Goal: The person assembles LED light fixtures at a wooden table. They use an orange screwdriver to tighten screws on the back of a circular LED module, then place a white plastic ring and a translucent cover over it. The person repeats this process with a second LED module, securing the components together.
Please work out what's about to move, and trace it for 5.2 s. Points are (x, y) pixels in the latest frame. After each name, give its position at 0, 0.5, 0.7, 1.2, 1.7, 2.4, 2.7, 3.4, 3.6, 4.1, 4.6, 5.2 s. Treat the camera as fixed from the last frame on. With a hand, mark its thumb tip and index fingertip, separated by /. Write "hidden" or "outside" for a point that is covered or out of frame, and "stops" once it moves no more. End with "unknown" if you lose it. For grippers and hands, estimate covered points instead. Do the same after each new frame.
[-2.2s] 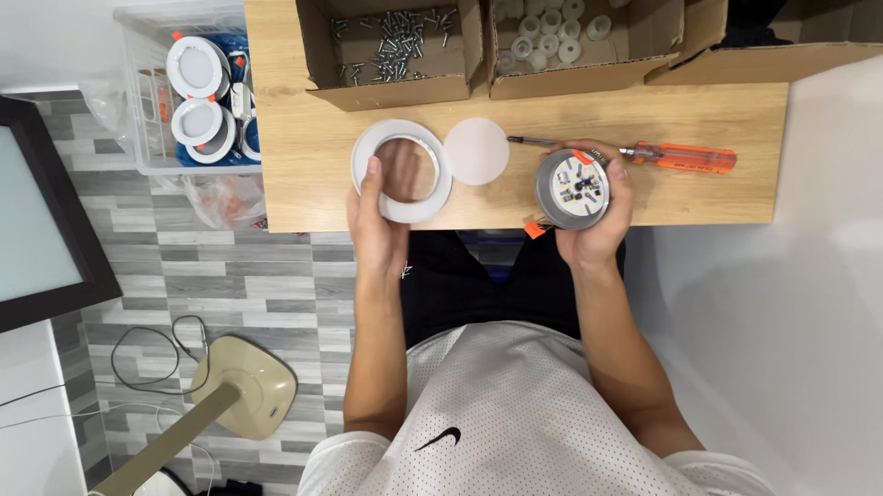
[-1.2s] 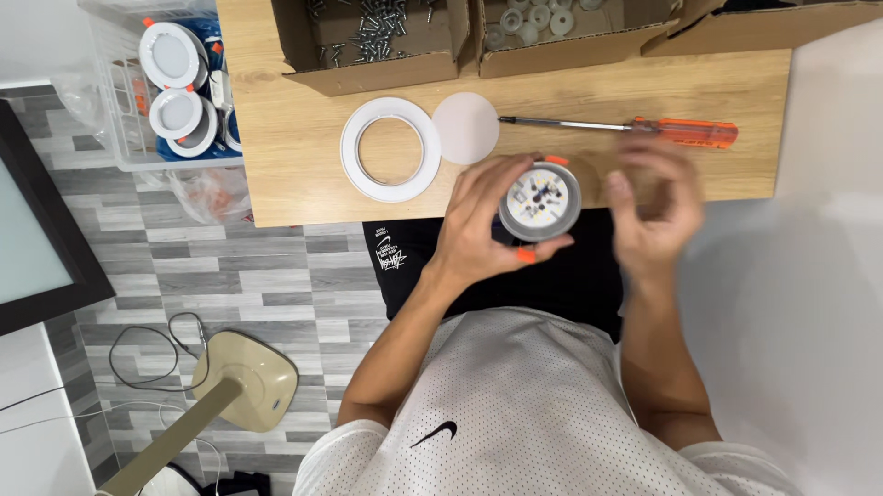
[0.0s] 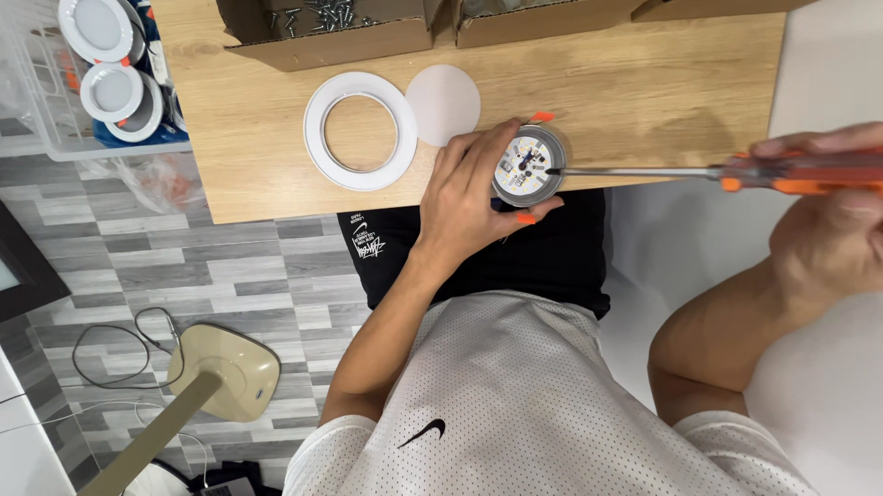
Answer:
orange screwdriver: (773, 174) (738, 162) (736, 164) (675, 169) (698, 131) (657, 194) (634, 191) (676, 153) (675, 159) (663, 161) (612, 156) (657, 170)
right hand: (882, 170)/(812, 136) (778, 151)/(761, 146) (780, 171)/(761, 149) (648, 160)/(789, 117) (650, 108)/(809, 41) (663, 213)/(627, 232) (629, 187)/(638, 228) (688, 163)/(773, 122) (686, 175)/(772, 135) (673, 175)/(659, 152) (605, 150)/(595, 149) (726, 160)/(652, 161)

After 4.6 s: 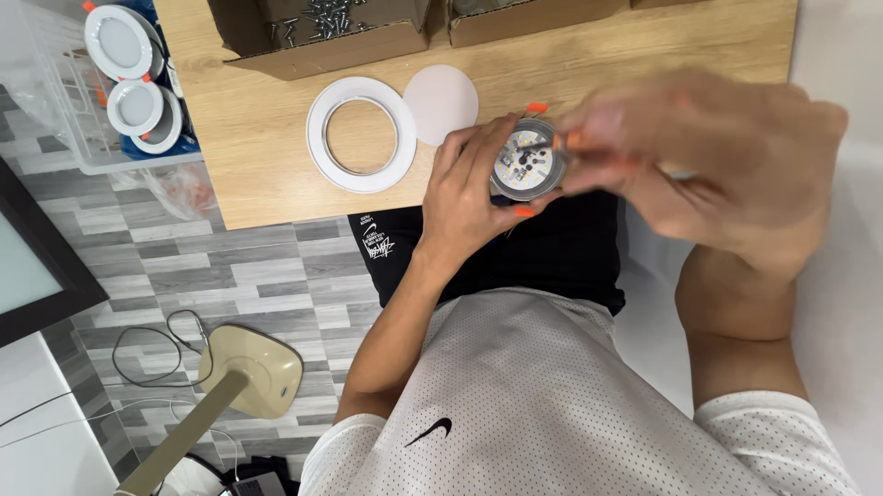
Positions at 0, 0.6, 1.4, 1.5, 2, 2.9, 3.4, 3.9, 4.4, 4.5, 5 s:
round grey LED module with orange clips: (527, 160) (527, 159) (528, 159) (527, 159) (527, 155) (529, 154) (525, 158) (521, 158) (517, 159) (517, 160) (514, 172)
orange screwdriver: (600, 149) (655, 160) (625, 161) (623, 161) (577, 206) (592, 227) (613, 188) (555, 173) (546, 165) (544, 164) (630, 180)
left hand: (561, 200)/(513, 128) (560, 198)/(516, 130) (561, 199)/(514, 129) (560, 199)/(516, 131) (553, 211)/(515, 125) (554, 214)/(516, 127) (551, 194)/(517, 124) (546, 197)/(520, 122) (545, 198)/(519, 122) (545, 196)/(516, 122) (534, 226)/(504, 145)
right hand: (592, 143)/(582, 143) (725, 148)/(650, 152) (609, 199)/(674, 138) (606, 202)/(670, 133) (545, 227)/(552, 202) (584, 215)/(565, 205) (572, 201)/(570, 167) (545, 201)/(552, 188) (531, 185)/(530, 169) (524, 183)/(527, 164) (585, 172)/(576, 126)

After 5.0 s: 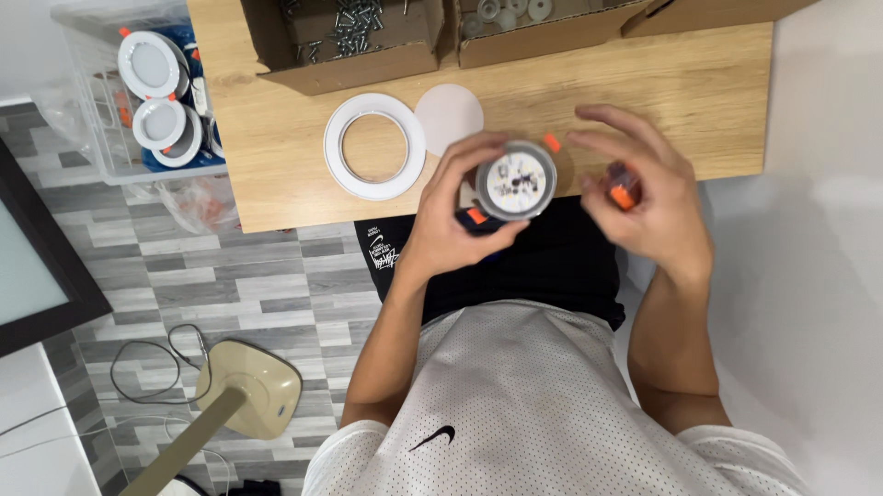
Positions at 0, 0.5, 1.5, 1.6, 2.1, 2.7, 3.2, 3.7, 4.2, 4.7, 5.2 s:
round grey LED module with orange clips: (516, 180) (521, 226) (512, 221) (511, 213) (499, 217) (494, 188) (500, 187) (501, 186) (504, 184) stops
orange screwdriver: (624, 189) (624, 231) (619, 229) (620, 218) (577, 222) (667, 242) (736, 251) (727, 245) (681, 275) (688, 277) (687, 282)
left hand: (534, 231)/(507, 155) (504, 260)/(485, 217) (505, 262)/(466, 211) (505, 253)/(457, 228) (468, 224)/(472, 205) (491, 207)/(483, 190) (495, 214)/(484, 193) (497, 215)/(484, 193) (507, 220)/(491, 198) (504, 214)/(492, 196) (506, 213)/(493, 194)
right hand: (581, 182)/(572, 139) (553, 229)/(577, 197) (550, 224)/(589, 191) (547, 218)/(588, 195) (525, 241)/(551, 217) (691, 245)/(675, 222) (851, 320)/(861, 223) (845, 311)/(863, 219) (809, 395)/(722, 234) (722, 334)/(679, 261) (769, 331)/(685, 271)

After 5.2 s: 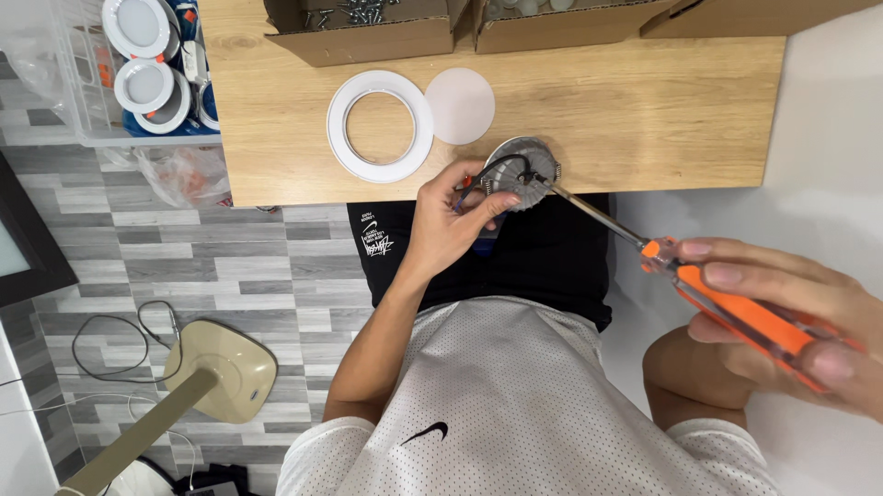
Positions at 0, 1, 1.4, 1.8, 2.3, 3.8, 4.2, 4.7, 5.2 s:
round grey LED module with orange clips: (520, 174) (518, 173) (516, 170) (516, 169) (515, 164) (515, 218) (531, 292) (504, 202) hidden
orange screwdriver: (704, 287) (704, 273) (682, 297) (644, 328) (669, 266) (775, 377) (631, 281) (657, 202) (651, 117)
left hand: (516, 205)/(504, 185) (516, 204)/(500, 191) (512, 198)/(498, 184) (513, 195)/(498, 184) (518, 202)/(500, 191) (503, 251)/(495, 230) (507, 312)/(515, 282) (488, 242)/(494, 214) outside
right hand: (787, 340)/(701, 275) (723, 323)/(716, 263) (734, 385)/(670, 312) (658, 423)/(633, 359) (667, 324)/(671, 242) (848, 439)/outside (618, 268)/(600, 237) (620, 197)/(616, 163) (609, 110)/(617, 84)

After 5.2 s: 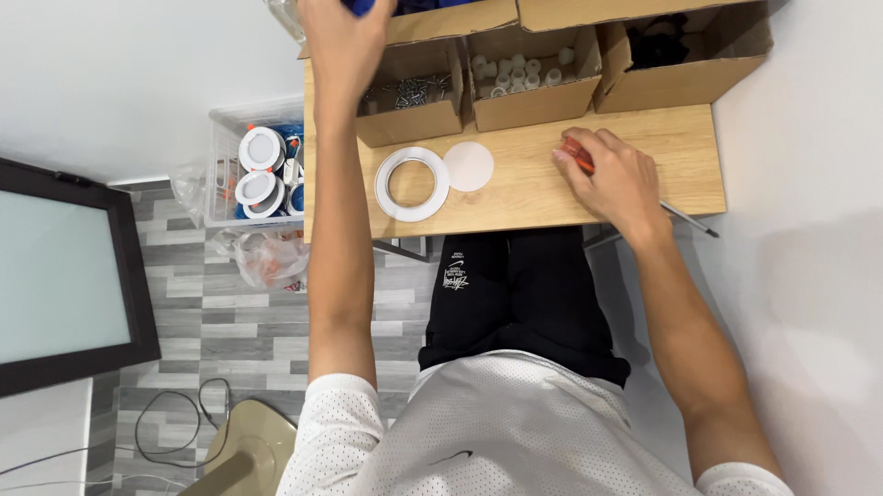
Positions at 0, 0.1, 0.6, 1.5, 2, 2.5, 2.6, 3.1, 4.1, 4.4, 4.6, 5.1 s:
white plastic ring: (411, 183) (411, 183) (411, 183) (411, 183) (413, 181) (493, 194) (501, 194) (513, 164) stops
translucent round cover: (468, 167) (468, 167) (473, 172) (512, 83) stops
orange screwdriver: (596, 165) (593, 158) (582, 153) (589, 154) (582, 154) (575, 154) (578, 155) (643, 158) stops
left hand: outside (419, 29)/(402, 18) (523, 232)/(495, 183) (505, 104)/(507, 91) (463, 214)/(445, 185) (488, 234)/(491, 223) (481, 207)/(483, 196) (483, 171)/(480, 157) (492, 185)/(489, 180) (494, 186)/(491, 194) (491, 183)/(489, 189) (491, 179)/(484, 167)
right hand: (562, 161)/(569, 148) (557, 156)/(568, 141) (549, 158)/(562, 141) (546, 156)/(563, 145) (545, 162)/(556, 145) (541, 165)/(552, 139) (543, 164)/(550, 140) (546, 171)/(553, 151) (569, 164)/(561, 166) (573, 155)/(558, 168) (573, 153)/(560, 167) (567, 150)/(558, 163)

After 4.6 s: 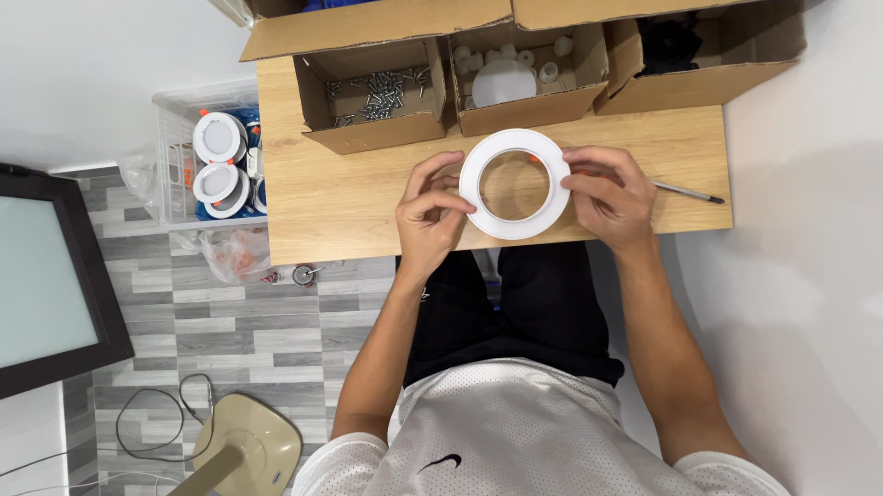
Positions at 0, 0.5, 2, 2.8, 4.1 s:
white plastic ring: (515, 183) (512, 187) outside outside outside
left hand: (481, 203)/(479, 212) (480, 200)/(472, 187) (481, 202)/(480, 195) (476, 205)/(476, 200) (237, 171)/(189, 164)
right hand: (574, 171)/(560, 188) (568, 169)/(558, 185) outside (555, 110)/(577, 125) (513, 222)/(536, 249)

